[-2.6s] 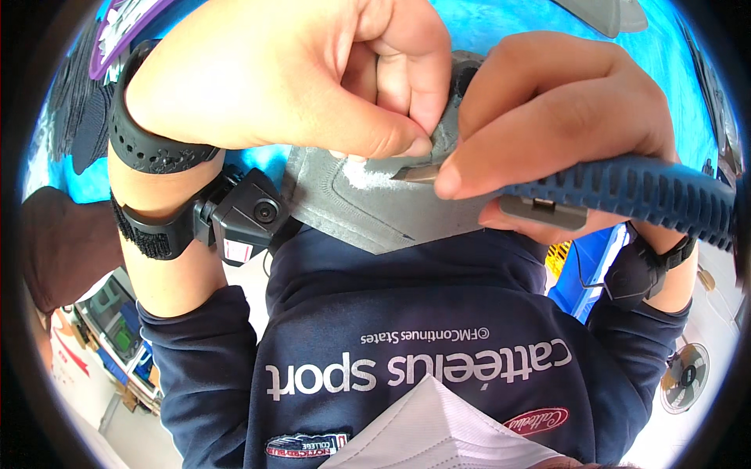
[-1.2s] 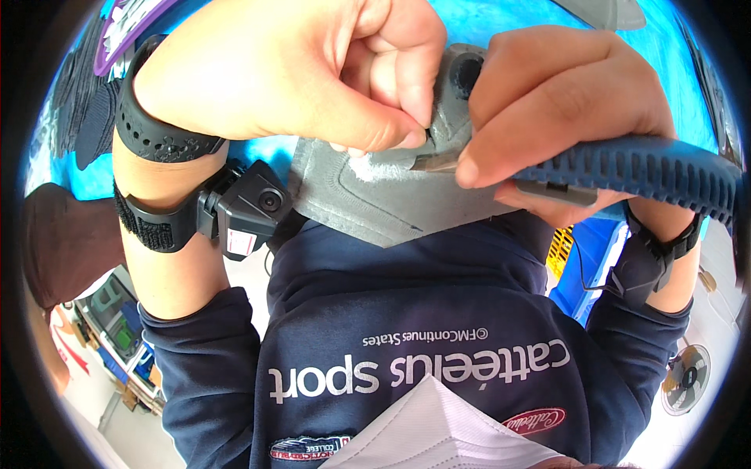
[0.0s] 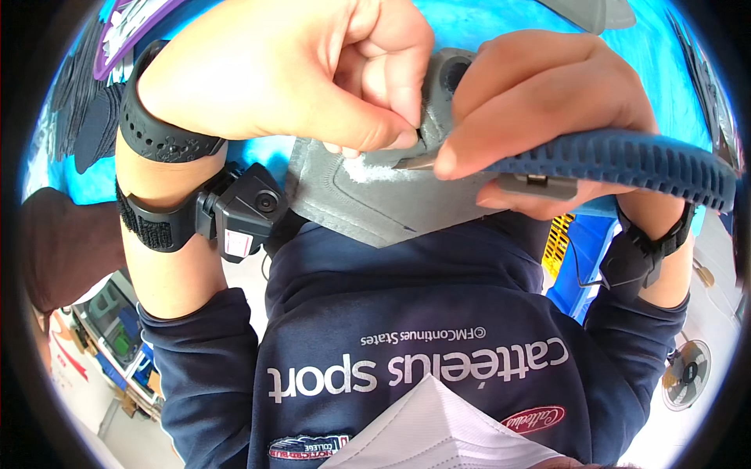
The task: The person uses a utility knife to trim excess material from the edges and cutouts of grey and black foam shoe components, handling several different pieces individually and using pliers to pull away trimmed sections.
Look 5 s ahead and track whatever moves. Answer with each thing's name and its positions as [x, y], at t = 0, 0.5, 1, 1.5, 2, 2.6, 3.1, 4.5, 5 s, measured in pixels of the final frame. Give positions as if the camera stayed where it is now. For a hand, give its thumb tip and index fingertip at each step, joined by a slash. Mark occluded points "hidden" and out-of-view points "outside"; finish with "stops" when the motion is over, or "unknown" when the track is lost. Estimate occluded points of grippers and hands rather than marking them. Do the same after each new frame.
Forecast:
grey-black shoe panel with cutouts: [411, 190] [412, 189] [419, 185] [463, 171] [466, 153] [464, 141] [452, 119] [380, 28] [156, 216]
blue utility knife: [581, 164] [580, 171] [584, 152] [596, 30] [588, 16] [684, 57] [499, 187] [672, 293] [624, 296]
left hand: [375, 141]/[378, 116] [365, 142]/[364, 113] [372, 143]/[379, 121] [396, 146]/[388, 123] [385, 142]/[360, 145] [396, 162]/[386, 139] [404, 142]/[370, 131] [307, 139]/[294, 145] [158, 248]/[211, 237]
right hand: [482, 203]/[456, 165] [492, 187]/[463, 168] [503, 186]/[478, 162] [586, 72]/outside outside unknown

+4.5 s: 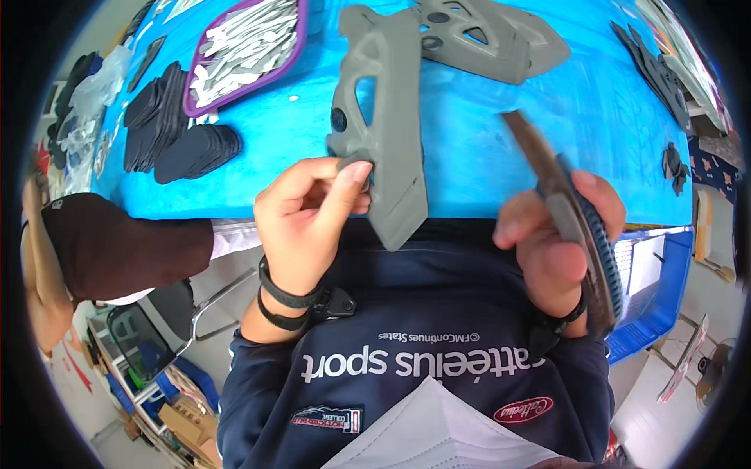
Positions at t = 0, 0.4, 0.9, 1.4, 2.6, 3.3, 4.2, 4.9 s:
grey-black shoe panel with cutouts: [387, 117] [267, 203] [282, 239] [349, 179] [278, 208] [284, 245] [372, 114] [396, 135]
blue utility knife: [571, 217] [531, 226] [446, 157] [549, 125] [465, 337] [450, 347] [494, 218] [504, 203]
left hand: [355, 173]/[348, 177] [268, 218]/[296, 223] [339, 289]/[349, 266] [297, 244]/[315, 194] [355, 266]/[334, 245] [350, 289]/[334, 269] [386, 156]/[386, 148] [406, 148]/[396, 145]
right hand: [589, 276]/[581, 159] [466, 237]/[503, 171] [397, 275]/[388, 230] [433, 249]/[436, 211] [448, 385]/[452, 369] [453, 346]/[433, 383] [454, 225]/[465, 185] [456, 177]/[461, 154]

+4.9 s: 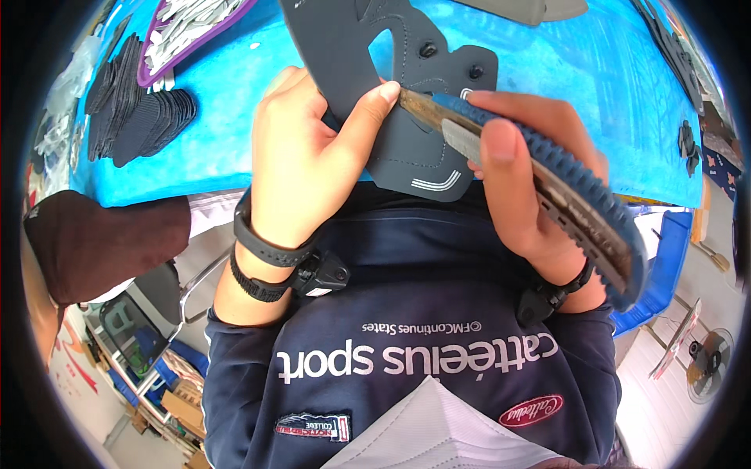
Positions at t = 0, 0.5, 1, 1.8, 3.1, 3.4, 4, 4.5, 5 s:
grey-black shoe panel with cutouts: [381, 76] [374, 76] [386, 83] [391, 89] [282, 48] [284, 55] [285, 73] [276, 81] [273, 81]
blue utility knife: [534, 164] [558, 131] [535, 147] [515, 189] [425, 225] [421, 212] [424, 208] [410, 208] [411, 205]
left hand: [394, 91]/[381, 89] [382, 93]/[356, 99] [380, 95]/[351, 104] [382, 95]/[356, 105] [338, 135]/[315, 118] [338, 136]/[320, 122] [340, 138]/[329, 126] [336, 138]/[329, 125] [330, 132]/[328, 114]
right hand: [468, 125]/[472, 95] [433, 88]/[437, 81] [437, 98]/[440, 90] [454, 147]/[456, 112] [421, 234]/[412, 260] [410, 247]/[403, 251] [424, 232]/[408, 246] [398, 239]/[392, 239] [395, 231]/[389, 235]

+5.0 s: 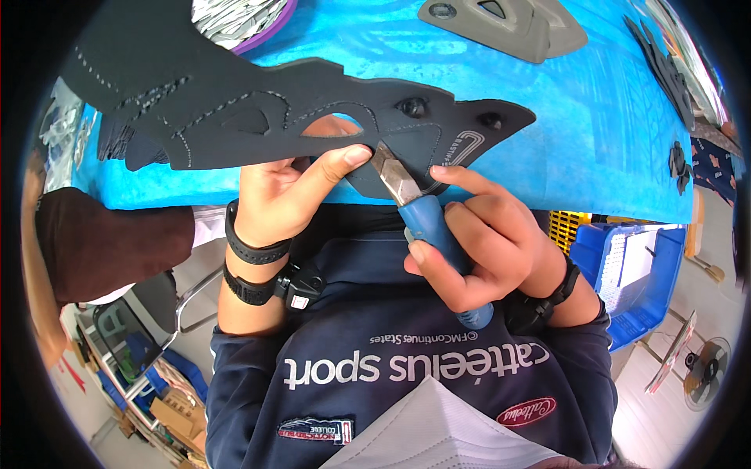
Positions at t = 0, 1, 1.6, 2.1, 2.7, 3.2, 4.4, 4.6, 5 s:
grey-black shoe panel with cutouts: [305, 106] [309, 87] [294, 79] [195, 118] [202, 231] [327, 203] [366, 288] [379, 307] [389, 307]
blue utility knife: [429, 229] [429, 217] [474, 260] [562, 121] [584, 127] stops
left hand: [356, 158]/[355, 142] [351, 150]/[350, 139] [342, 131]/[331, 117] [233, 228]/[214, 207] [275, 356]/[255, 319] [331, 334]/[326, 317] [366, 319]/[398, 317] [374, 355]/[410, 333] [376, 330]/[409, 321]
right hand: [409, 251]/[408, 254] [404, 237]/[411, 239] [450, 295]/[470, 281] [573, 120]/[554, 72] [558, 137]/[549, 109] [400, 297]/[366, 254] [380, 359]/[365, 334] [390, 377]/[382, 365] [393, 350]/[385, 352]

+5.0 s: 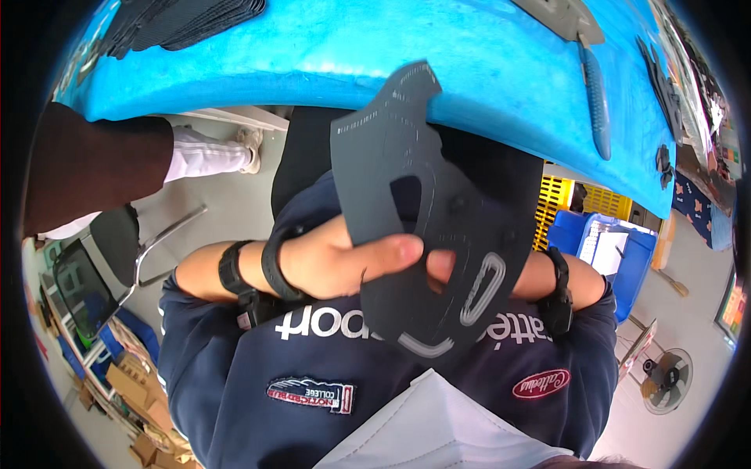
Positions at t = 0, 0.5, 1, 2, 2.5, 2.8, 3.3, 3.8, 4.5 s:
grey-black shoe panel with cutouts: [422, 217] [236, 145] [412, 174] [279, 132] hidden hidden hidden [58, 210] [79, 240]
left hand: [410, 241]/[439, 238] [213, 181]/[266, 145] [382, 193]/[438, 190] [243, 177]/[323, 144] unknown
right hand: [426, 265]/[409, 274] [249, 196]/[259, 226] [416, 214]/[403, 232] [301, 191]/[297, 198] unknown

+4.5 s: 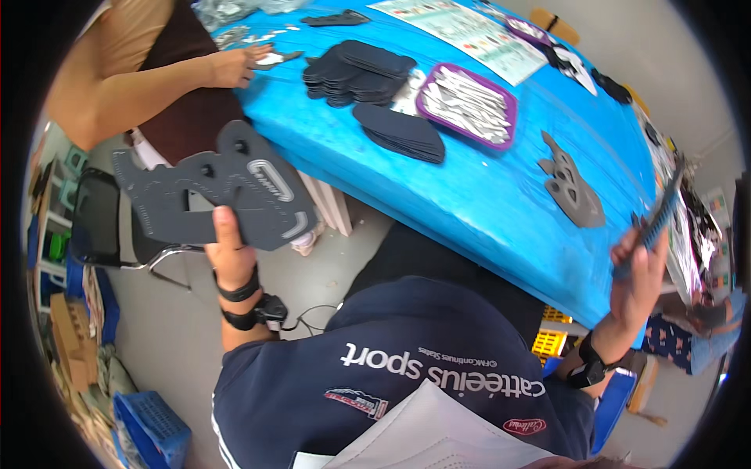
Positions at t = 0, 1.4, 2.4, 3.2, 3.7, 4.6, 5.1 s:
grey-black shoe panel with cutouts: [217, 193] [235, 197] [268, 172] [264, 168] [249, 157] [240, 164] [243, 157]
blue utility knife: [657, 219] [215, 61] stops
left hand: [213, 212]/[219, 185] [238, 214]/[245, 201] [262, 187]/[282, 177] [253, 176]/[274, 173] [232, 171]/[257, 164] [228, 170]/[248, 167] [228, 168]/[247, 164]
right hand: [634, 250]/[634, 220] [274, 48]/[288, 55] [292, 178]/[279, 182] [268, 157]/[270, 175] [262, 161]/[254, 163] [248, 157]/[248, 168] [243, 148]/[244, 159]

